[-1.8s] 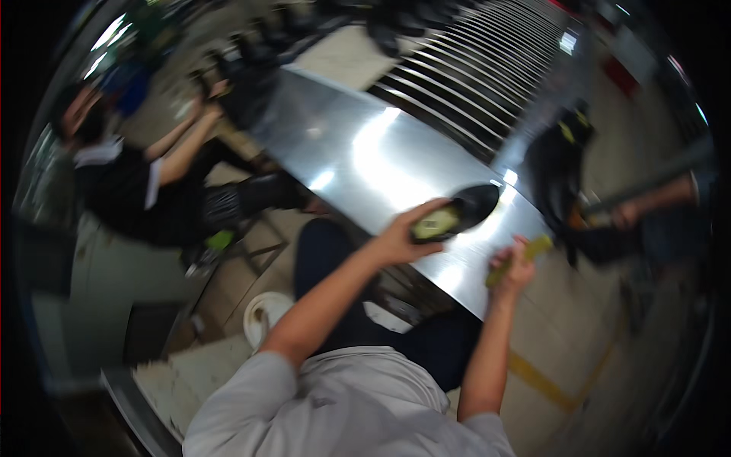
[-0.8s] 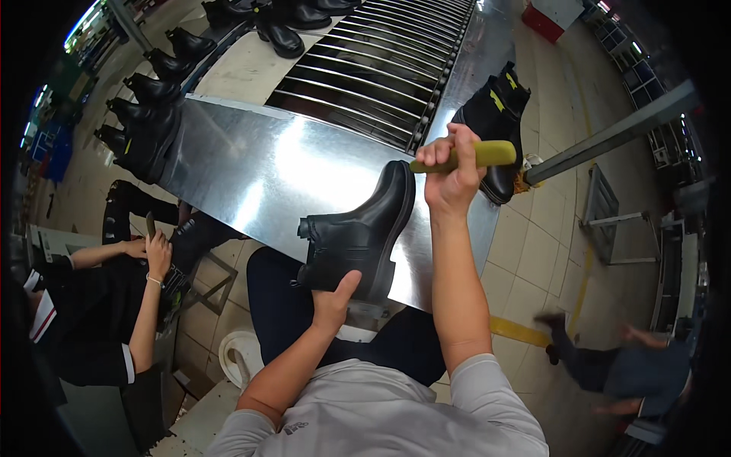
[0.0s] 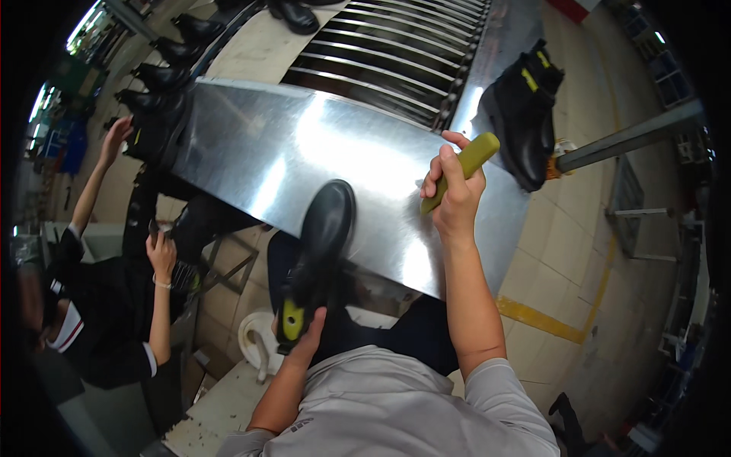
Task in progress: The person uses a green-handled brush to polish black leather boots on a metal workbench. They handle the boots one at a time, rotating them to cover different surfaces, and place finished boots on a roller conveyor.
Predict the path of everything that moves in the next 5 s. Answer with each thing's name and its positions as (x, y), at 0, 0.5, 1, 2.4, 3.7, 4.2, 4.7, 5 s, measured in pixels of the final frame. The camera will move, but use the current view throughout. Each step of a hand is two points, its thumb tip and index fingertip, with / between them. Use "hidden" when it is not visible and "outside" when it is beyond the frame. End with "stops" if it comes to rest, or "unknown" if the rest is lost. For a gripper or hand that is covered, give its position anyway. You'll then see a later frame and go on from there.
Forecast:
black leather ankle boot: (315, 260) (377, 237) (378, 244) (374, 252) (383, 247) (378, 246) (386, 251) (367, 211)
green-handled brush: (460, 173) (438, 182) (438, 186) (351, 102) (386, 99) (395, 130) (442, 186) (479, 293)
left hand: (322, 308)/(304, 289) (401, 305)/(359, 250) (368, 153)/(366, 149) (348, 157)/(374, 165) (348, 152)/(374, 162) (350, 149)/(378, 164) (353, 150)/(376, 164) (286, 155)/(306, 167)
right hand: (447, 148)/(443, 138) (423, 157)/(422, 160) (434, 156)/(421, 159) (333, 101)/(345, 103) (361, 76)/(361, 76) (374, 126)/(372, 146) (426, 192)/(423, 207) (472, 274)/(456, 278)

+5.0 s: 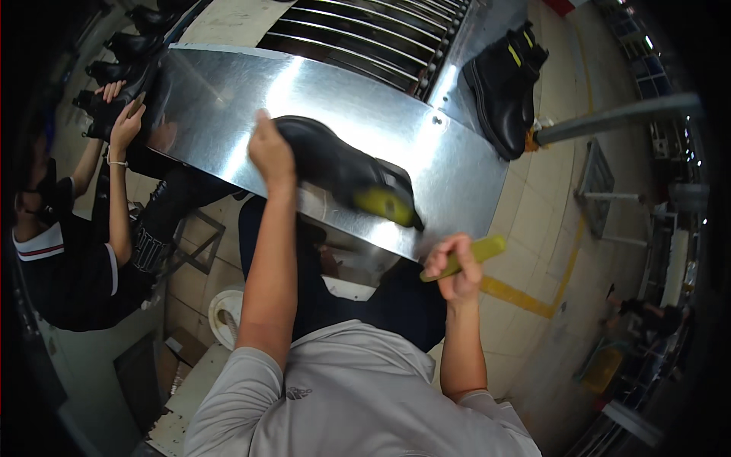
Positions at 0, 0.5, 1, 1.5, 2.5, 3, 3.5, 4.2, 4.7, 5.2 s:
black leather ankle boot: (346, 174) (338, 152) (358, 161) (362, 158) (336, 152) (330, 158) (354, 190) (363, 210) (322, 206) (274, 219)
green-handled brush: (464, 258) (388, 128) (470, 190) (462, 159) (449, 160) (414, 101) (501, 176) (489, 196) (458, 230) (411, 175)
left hand: (265, 113)/(284, 128) (381, 277)/(381, 246) (410, 211)/(417, 155) (422, 201)/(423, 160) (304, 102)/(318, 92) (296, 106)/(309, 98) (318, 227)/(310, 175) (359, 256)/(344, 225) (305, 245)/(285, 208) (250, 268)/(235, 216)
right hand: (457, 238)/(440, 243) (363, 123)/(362, 112) (481, 164)/(473, 151) (462, 131)/(458, 133) (443, 132)/(439, 136) (409, 76)/(406, 84) (509, 152)/(493, 155) (491, 170)/(468, 178) (462, 208)/(440, 200) (408, 142)/(400, 146)

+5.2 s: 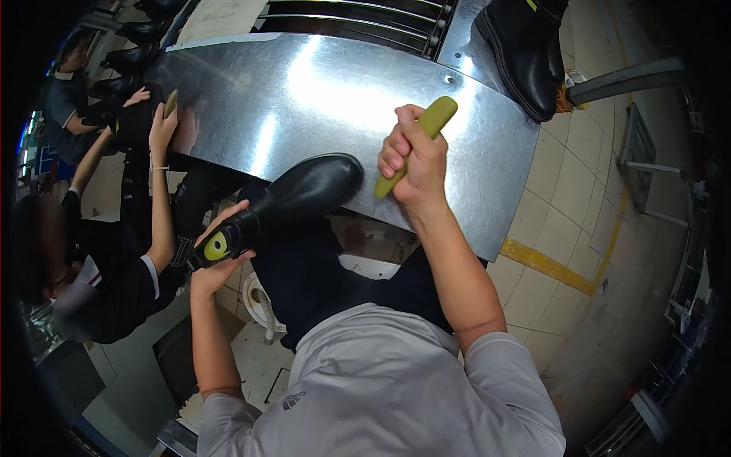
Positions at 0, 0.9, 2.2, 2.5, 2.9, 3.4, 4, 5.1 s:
black leather ankle boot: (280, 206) (287, 226) (330, 180) (317, 190) (333, 187) (329, 184) (330, 167) (367, 164)
green-handled brush: (416, 146) (367, 107) (440, 99) (354, 91) (253, 126) (418, 90) (372, 81) (469, 144)
left hand: (258, 257)/(241, 208) (258, 265)/(272, 251) (297, 205)/(307, 192) (296, 211)/(307, 197) (298, 211)/(309, 199) (300, 208)/(306, 195) (305, 198)/(302, 168) (382, 217)/(386, 206)
right hand: (406, 109)/(401, 114) (329, 95)/(334, 114) (405, 71)/(406, 90) (327, 81)/(336, 95) (223, 135)/(237, 137) (380, 86)/(389, 99) (351, 54)/(352, 69) (451, 120)/(456, 118)

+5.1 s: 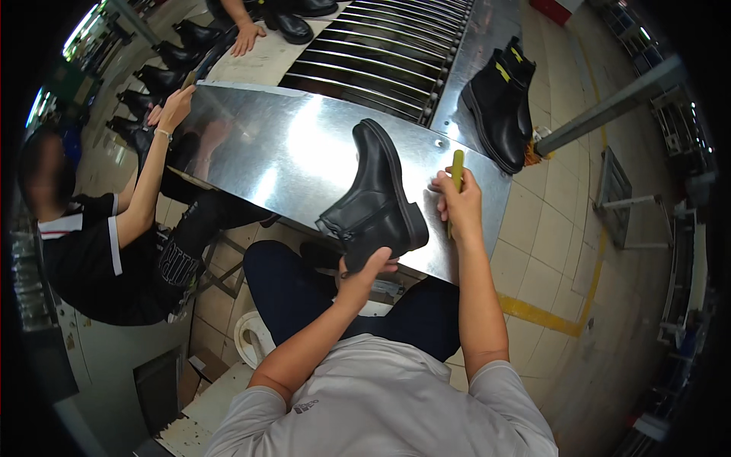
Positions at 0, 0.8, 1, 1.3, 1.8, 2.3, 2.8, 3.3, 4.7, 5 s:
black leather ankle boot: (375, 206) (375, 184) (375, 184) (379, 182) (335, 216) (319, 223) (310, 245) (315, 249) (293, 245) (293, 245)
green-handled brush: (455, 192) (463, 184) (465, 183) (460, 194) (402, 246) (369, 269) (397, 192) (389, 193) (334, 156) (323, 162)
left hand: (385, 250)/(387, 243) (388, 279)/(395, 276) (304, 222)/(312, 217) (361, 198)/(347, 176) (293, 255)/(303, 220) (321, 264)/(311, 240) (307, 286)/(294, 257) (318, 297)/(306, 269) (266, 284)/(263, 252) (273, 283)/(268, 248)
right hand: (441, 173)/(445, 172) (448, 180)/(467, 173) (451, 183)/(469, 170) (449, 181)/(454, 178) (377, 234)/(391, 230) (346, 256)/(358, 260) (379, 171)/(379, 163) (380, 167)/(367, 174) (309, 153)/(317, 159) (305, 140)/(307, 148)

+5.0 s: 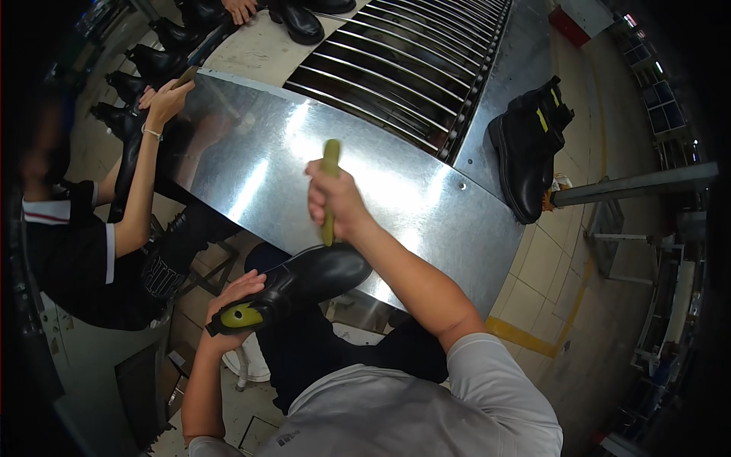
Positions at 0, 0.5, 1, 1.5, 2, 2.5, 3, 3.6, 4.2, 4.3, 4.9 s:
black leather ankle boot: (292, 286) (218, 402) hidden hidden hidden hidden hidden hidden hidden hidden hidden
green-handled brush: (329, 192) (399, 158) (391, 160) (387, 185) (505, 165) (542, 158) (538, 169) (365, 246) (395, 241) (393, 238) (408, 254)
black leather ankle boot: (524, 155) (524, 155) (524, 155) (524, 155) (524, 155) (514, 150) (502, 157) (335, 231) (350, 227) (351, 228) (333, 230)
left hand: (269, 320)/(263, 285) (229, 401)/(208, 384) unknown
right hand: (311, 165)/(312, 172) (393, 141)/(380, 130) (388, 143)/(370, 134) (374, 161)/(370, 162) (480, 142)/(486, 139) (524, 139)/(546, 139) (510, 152)/(526, 158) (351, 249)/(343, 213) (371, 230)/(379, 206) (369, 227)/(380, 203) (395, 232)/(391, 214)

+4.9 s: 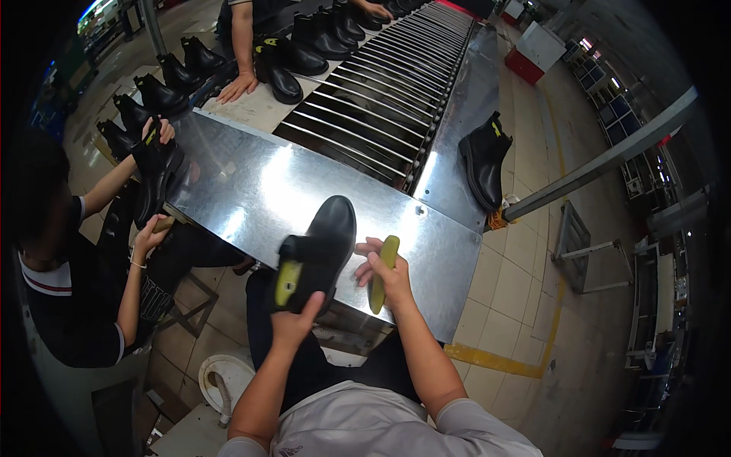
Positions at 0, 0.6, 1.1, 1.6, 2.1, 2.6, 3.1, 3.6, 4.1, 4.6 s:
green-handled brush: (383, 274) (386, 275) (394, 277) (403, 242) (382, 219) (373, 200) (400, 220) (377, 204) (342, 186) (402, 229)
black leather ankle boot: (318, 256) (297, 298) (302, 235) (302, 231) (296, 237) (295, 237) (295, 236) (293, 241) (294, 239) (298, 228)
left hand: (320, 297)/(304, 274) (287, 336)/(272, 304) (271, 236)/(261, 206) (366, 271)/(365, 228) (373, 263)/(359, 231) (373, 262)/(356, 231) (373, 263)/(356, 230) (372, 263)/(356, 240) (358, 252)/(355, 245) (362, 236)/(359, 233)
right hand: (371, 254)/(367, 242) (372, 257)/(368, 243) (391, 256)/(392, 246) (408, 216)/(408, 215) (372, 200)/(375, 198) (356, 185)/(357, 185) (389, 202)/(393, 198) (360, 197)/(363, 193) (330, 195)/(327, 193) (399, 217)/(395, 214)

